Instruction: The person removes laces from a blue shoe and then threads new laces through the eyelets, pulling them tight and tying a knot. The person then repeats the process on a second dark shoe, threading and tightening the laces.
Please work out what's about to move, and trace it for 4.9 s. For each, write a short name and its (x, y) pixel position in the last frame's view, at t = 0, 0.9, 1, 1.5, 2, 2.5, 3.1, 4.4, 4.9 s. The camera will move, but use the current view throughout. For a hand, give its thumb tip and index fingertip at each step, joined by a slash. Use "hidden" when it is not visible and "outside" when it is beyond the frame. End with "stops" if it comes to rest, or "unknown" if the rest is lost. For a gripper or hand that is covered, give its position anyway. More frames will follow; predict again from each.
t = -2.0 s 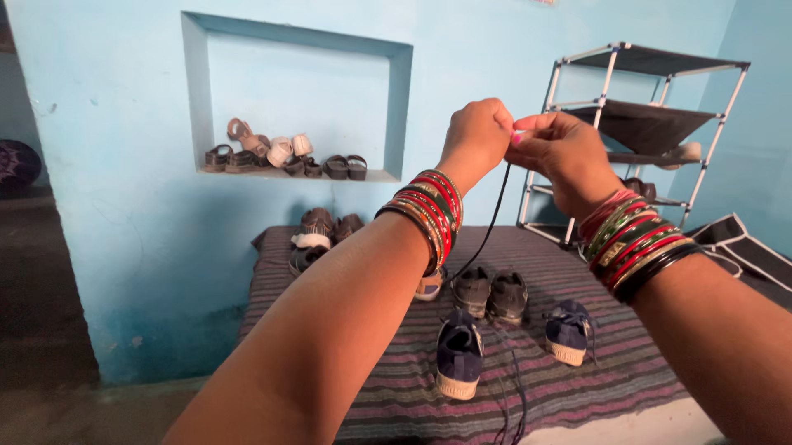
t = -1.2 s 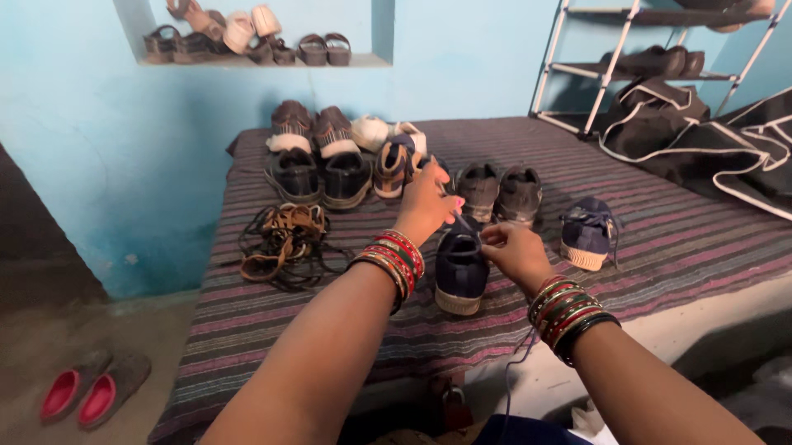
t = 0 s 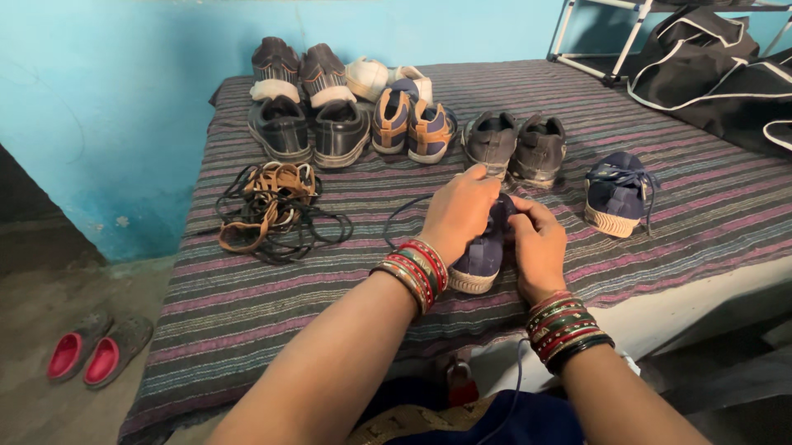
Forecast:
navy blue shoelace: (501, 206) (504, 210) (506, 207) (527, 218) (503, 205) (533, 215) (525, 210) (534, 222) (533, 190)
left hand: (489, 202)/(489, 201) (480, 195)/(485, 191) (480, 193)/(486, 188) (496, 196)/(489, 196) (482, 207)/(488, 193) (488, 188)/(476, 190) (472, 196)/(463, 190) (470, 209)/(464, 192) (469, 190)/(458, 187)
right hand: (514, 218)/(505, 200) (548, 214)/(553, 211) (574, 225)/(583, 222) (701, 248)/(743, 241) (508, 213)/(516, 204) (597, 236)/(604, 227) (531, 223)/(546, 201) (593, 215)/(592, 213) (703, 127)/(712, 114)

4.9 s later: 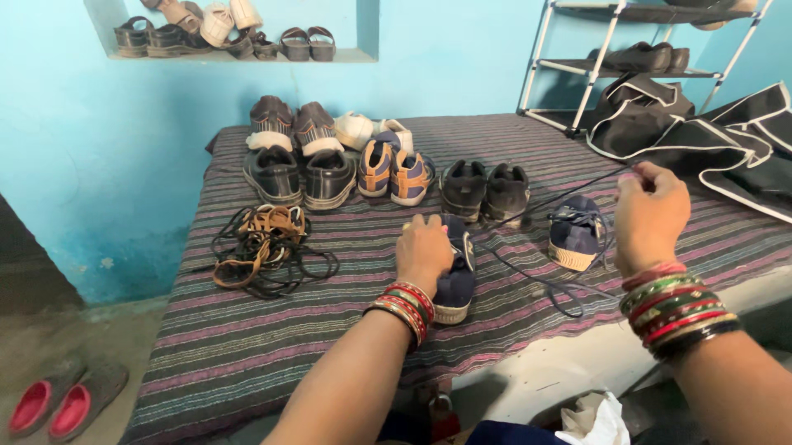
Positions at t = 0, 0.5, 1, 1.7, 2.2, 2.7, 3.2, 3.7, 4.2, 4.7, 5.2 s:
navy blue sneaker with white sole: (455, 274) (457, 279) (457, 279) (447, 274) (442, 274) (442, 270) (443, 272) (442, 275) (434, 276) (430, 278) (428, 274)
navy blue shoelace: (501, 229) (531, 230) (490, 230) (451, 243) (436, 244) (431, 242) stops
left hand: (446, 229)/(437, 227) (553, 202)/(559, 208) (454, 194)/(464, 190) (438, 255)/(433, 241) (418, 249)/(423, 245) (418, 247)/(428, 238) (412, 247)/(427, 238) stops
right hand: (630, 177)/(636, 167) (621, 124)/(586, 149) (541, 220)/(544, 220) (455, 233)/(451, 225) (451, 243)/(447, 236) (445, 239)/(450, 236) stops

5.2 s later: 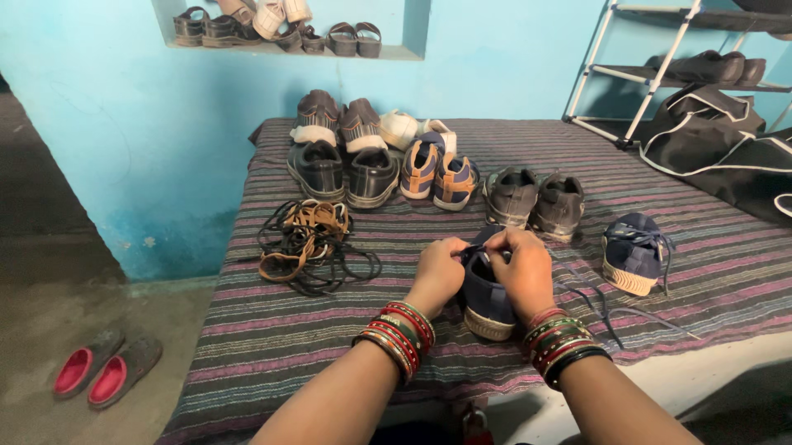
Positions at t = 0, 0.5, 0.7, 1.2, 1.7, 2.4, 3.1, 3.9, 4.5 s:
navy blue shoelace: (474, 251) (475, 252) (475, 253) (470, 250) (471, 247) (479, 250) (478, 245) (480, 241) (455, 231)
left hand: (457, 258)/(470, 249) (470, 252)/(472, 251) (467, 250)/(471, 245) (455, 251)/(466, 246) (460, 250)/(469, 245) (475, 243)/(471, 244) (472, 240)/(470, 238) (471, 234)/(470, 226) (396, 218)/(407, 204)
right hand: (491, 251)/(494, 246) (486, 257)/(488, 249) (483, 256)/(485, 248) (485, 251)/(485, 247) (483, 254)/(488, 250) (486, 252)/(490, 247) (488, 247)/(494, 245) (498, 240)/(512, 239) (503, 237)/(518, 240)

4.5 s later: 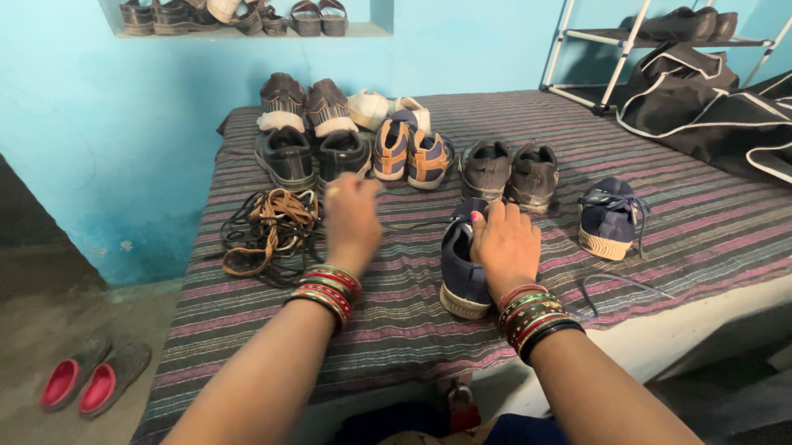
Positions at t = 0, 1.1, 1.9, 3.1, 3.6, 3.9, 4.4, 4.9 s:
navy blue sneaker with white sole: (462, 263) (473, 266) (477, 269) (477, 269) (468, 270) (466, 271) (466, 269) (461, 266)
navy blue shoelace: (427, 213) (489, 242) (525, 201) (475, 217) (458, 227) (453, 230) (455, 228) (447, 223)
left hand: (365, 205)/(374, 190) (470, 227)/(451, 228) (533, 185)/(524, 186) (460, 223)/(449, 207) (442, 228)/(444, 228) (441, 233)/(442, 231) (445, 228)/(448, 227) (433, 223)/(431, 221)
right hand: (476, 215)/(492, 217) (509, 237)/(517, 243) (641, 120)/(582, 126) (493, 198)/(484, 192) (472, 227)/(473, 224) (459, 238)/(465, 234) (459, 237)/(465, 233) (462, 235)/(471, 225)

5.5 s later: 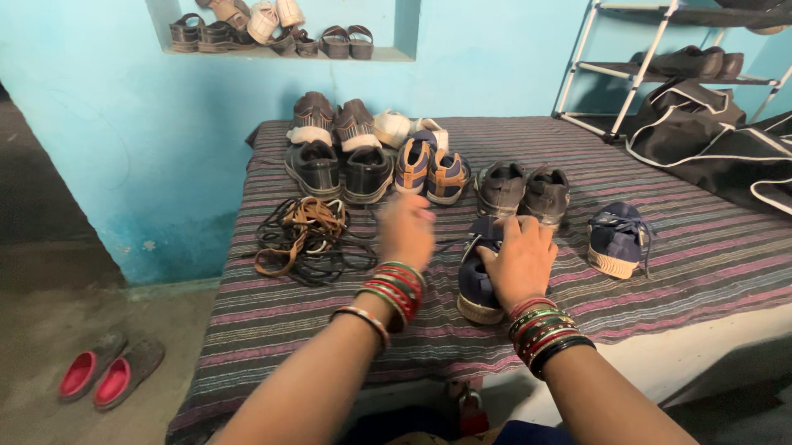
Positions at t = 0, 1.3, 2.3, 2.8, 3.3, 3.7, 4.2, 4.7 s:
navy blue sneaker with white sole: (478, 273) (482, 273) (480, 274) (480, 276) (494, 274) (494, 274) (489, 278) (503, 275)
navy blue shoelace: (455, 241) (468, 237) (445, 220) (431, 213) (489, 225) (497, 238) (501, 249) (512, 250)
left hand: (428, 213)/(423, 209) (439, 216)/(426, 229) (405, 184)/(389, 172) (387, 168)/(379, 161) (481, 197)/(498, 187) (452, 199)/(473, 182) (483, 231)/(492, 227) (492, 236)/(500, 235)
right hand: (478, 251)/(500, 223) (487, 254)/(507, 233) (489, 256)/(490, 220) (493, 253)/(452, 242) (502, 227)/(497, 199) (531, 220)/(525, 216) (509, 271)/(509, 233) (526, 259)/(527, 253)

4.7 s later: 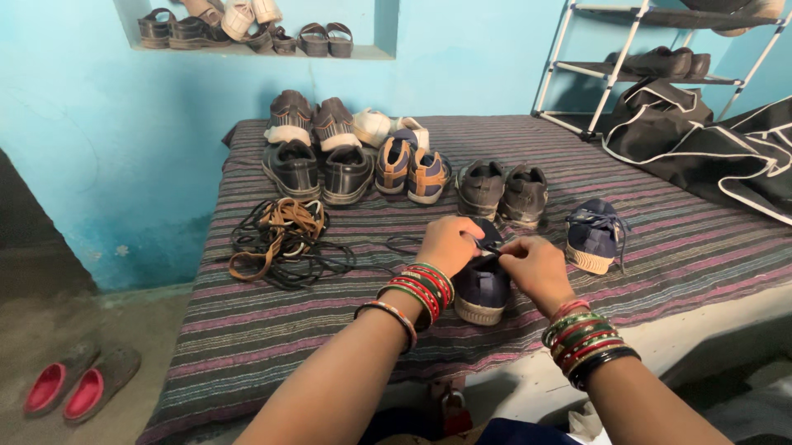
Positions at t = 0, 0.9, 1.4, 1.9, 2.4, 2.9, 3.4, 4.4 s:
navy blue sneaker with white sole: (481, 274) (491, 279) (490, 279) (494, 283) (494, 280) (490, 278) (490, 275) (462, 257)
navy blue shoelace: (490, 248) (502, 247) (501, 248) (508, 243) (530, 258) (492, 245) (515, 252) (461, 233)
left hand: (470, 236)/(478, 234) (488, 244)/(489, 246) (487, 245)/(485, 248) (491, 242)/(494, 233) (475, 234)/(476, 216) (470, 242)/(464, 218) (478, 244)/(464, 230) (444, 240)/(430, 224)
right hand: (504, 257)/(505, 251) (515, 262)/(507, 251) (511, 259)/(504, 250) (516, 246)/(514, 248) (639, 264)/(653, 256) (497, 249)/(500, 245) (572, 253)/(573, 254) (483, 247)/(490, 248)

